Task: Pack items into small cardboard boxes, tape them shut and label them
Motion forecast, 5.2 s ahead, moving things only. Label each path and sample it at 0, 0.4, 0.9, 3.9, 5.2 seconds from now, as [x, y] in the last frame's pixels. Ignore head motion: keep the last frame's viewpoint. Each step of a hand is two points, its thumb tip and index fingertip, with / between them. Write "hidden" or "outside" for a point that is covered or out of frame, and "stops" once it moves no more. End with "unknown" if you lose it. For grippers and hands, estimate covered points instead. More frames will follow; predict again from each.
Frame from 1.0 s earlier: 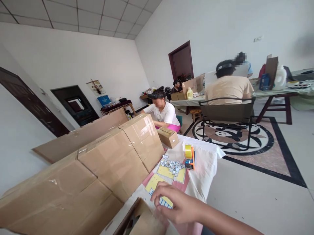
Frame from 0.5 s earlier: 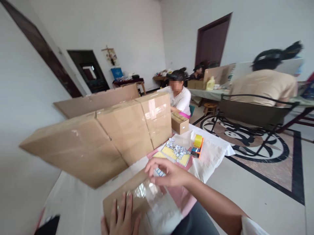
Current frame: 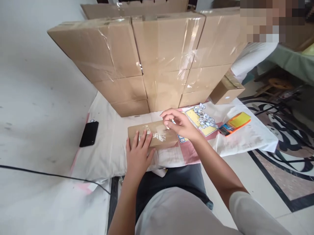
yellow label sheet: [189, 126] [189, 126] [189, 126] [230, 137] [219, 132]
small white label sticker: hidden hidden hidden [210, 139] [202, 144]
left hand: [152, 148]/[151, 134] [153, 147]/[148, 132] [150, 146]/[156, 137] [196, 147]/[201, 134] [198, 144]/[199, 140]
right hand: [166, 122]/[162, 116] [155, 126]/[152, 121] [180, 115]/[186, 104] [222, 142]/[210, 143] [222, 145]/[208, 140]

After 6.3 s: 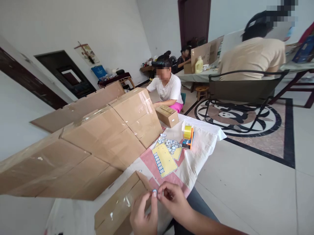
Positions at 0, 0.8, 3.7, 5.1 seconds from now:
small taped cardboard box: [121, 206] [121, 206] [178, 122] [178, 122]
small white label sticker: [155, 192] [148, 178] hidden hidden
orange tape dispenser with yellowish tape: [188, 137] [188, 137] [128, 214] [188, 154]
left hand: [154, 191]/[154, 190] [88, 228]/outside [136, 228]/[132, 223] [144, 171]/[146, 169]
right hand: [156, 193]/[157, 195] [147, 178]/[154, 179] [179, 130]/[191, 119] [194, 154]/[194, 144]

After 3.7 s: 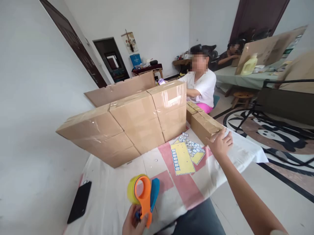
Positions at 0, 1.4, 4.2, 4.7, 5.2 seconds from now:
orange tape dispenser with yellowish tape: [143, 196] [211, 165] [198, 165] stops
yellow snack box: hidden hidden hidden [73, 151] [118, 180]
left hand: [148, 211]/[143, 204] [160, 164]/[162, 163] unknown
right hand: [207, 136]/[225, 129] [218, 167]/[221, 157] unknown

